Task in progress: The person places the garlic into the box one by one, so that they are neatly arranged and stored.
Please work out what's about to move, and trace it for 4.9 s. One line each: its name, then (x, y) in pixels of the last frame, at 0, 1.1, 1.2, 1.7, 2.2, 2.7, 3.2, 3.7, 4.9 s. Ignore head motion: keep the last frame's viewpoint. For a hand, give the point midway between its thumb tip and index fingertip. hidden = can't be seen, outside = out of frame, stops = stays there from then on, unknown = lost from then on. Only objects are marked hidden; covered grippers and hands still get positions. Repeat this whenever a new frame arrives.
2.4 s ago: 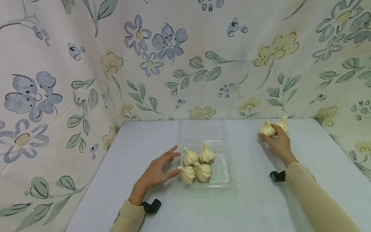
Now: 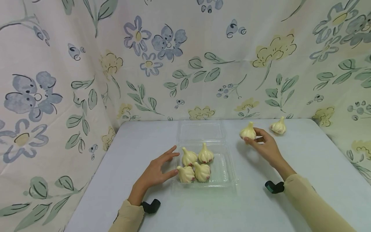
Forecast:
white garlic bulb: (248, 133) (233, 138) (232, 139) (225, 146) (222, 149) (221, 154) (219, 155) stops
right hand: (249, 134) (234, 140) (232, 142) (225, 148) (223, 152) (220, 156) stops

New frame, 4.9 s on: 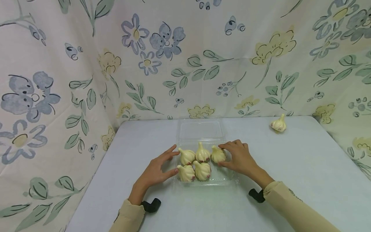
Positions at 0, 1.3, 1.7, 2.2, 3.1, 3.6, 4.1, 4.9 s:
right hand: (219, 156) (237, 144) (248, 141) (262, 137) (282, 131) (284, 129) (284, 126) (283, 123)

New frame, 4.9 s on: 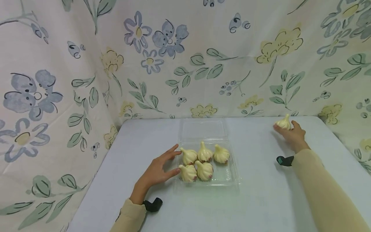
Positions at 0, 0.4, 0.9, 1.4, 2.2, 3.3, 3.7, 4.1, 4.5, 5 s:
white garlic bulb: (284, 124) (283, 124) (282, 124) (281, 125) (280, 126) (271, 129) (266, 131) (259, 132) (254, 135) (245, 140)
right hand: (288, 123) (287, 123) (285, 125) (285, 126) (284, 126) (275, 130) (269, 132) (262, 133) (257, 136) (248, 140)

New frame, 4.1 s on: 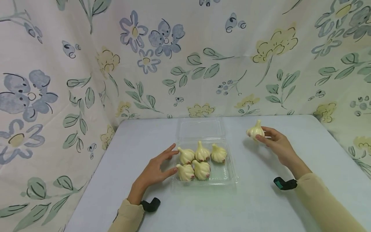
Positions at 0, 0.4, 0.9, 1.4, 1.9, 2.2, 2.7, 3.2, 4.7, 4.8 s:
white garlic bulb: (256, 131) (250, 133) (242, 139) (233, 145) (225, 155) (220, 161) (219, 164) (218, 167) stops
right hand: (259, 132) (254, 135) (245, 139) (235, 146) (227, 155) (222, 162) (219, 166) stops

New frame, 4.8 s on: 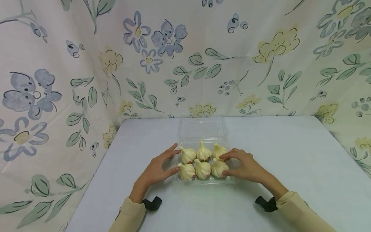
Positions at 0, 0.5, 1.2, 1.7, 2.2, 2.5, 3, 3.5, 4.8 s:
right hand: (221, 167) (233, 140) (230, 132) (228, 130) (225, 128) (224, 127) (225, 126) (226, 124) (231, 133)

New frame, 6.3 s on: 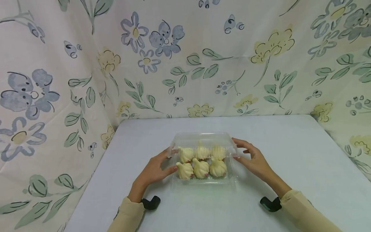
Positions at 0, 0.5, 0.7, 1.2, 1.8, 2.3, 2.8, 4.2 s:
left hand: (177, 159) (175, 156) (174, 155) (168, 150) (172, 170) (173, 171) (172, 180) unknown
right hand: (232, 148) (233, 151) (233, 151) (233, 154) (234, 156) (234, 163) (233, 169) unknown

